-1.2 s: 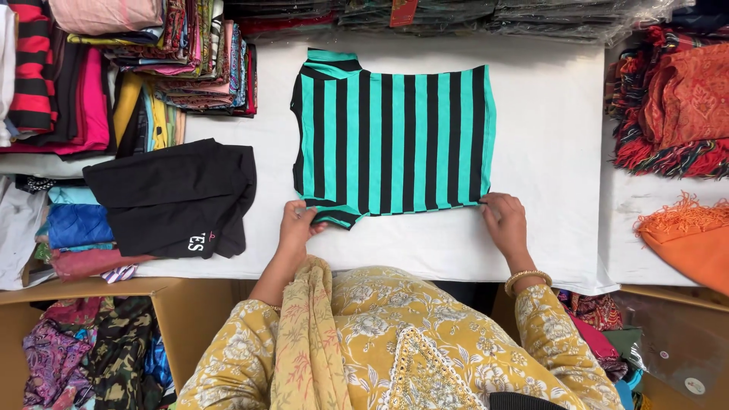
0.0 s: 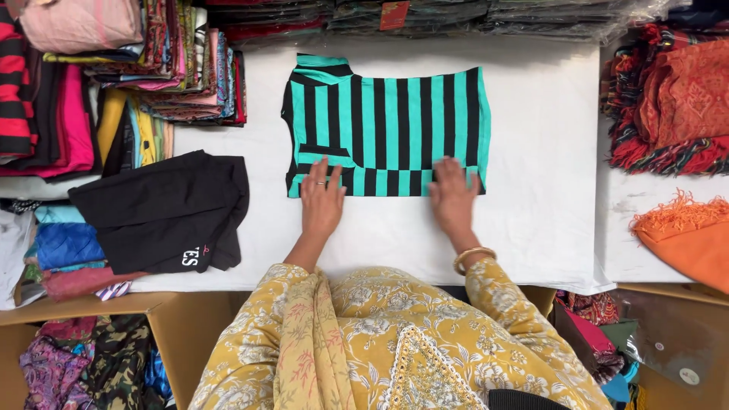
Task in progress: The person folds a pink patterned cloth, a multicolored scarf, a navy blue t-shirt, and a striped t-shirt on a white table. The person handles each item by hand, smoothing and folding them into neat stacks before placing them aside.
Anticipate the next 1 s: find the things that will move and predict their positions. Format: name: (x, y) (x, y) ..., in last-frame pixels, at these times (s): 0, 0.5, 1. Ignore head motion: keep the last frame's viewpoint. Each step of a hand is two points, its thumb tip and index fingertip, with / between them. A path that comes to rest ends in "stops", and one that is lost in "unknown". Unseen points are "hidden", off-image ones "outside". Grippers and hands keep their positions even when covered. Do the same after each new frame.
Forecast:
left hand: (341, 190)/(337, 167) (359, 181)/(354, 155) (328, 69)/(304, 52)
right hand: (429, 188)/(436, 165) (488, 164)/(504, 143) (477, 84)/(476, 59)

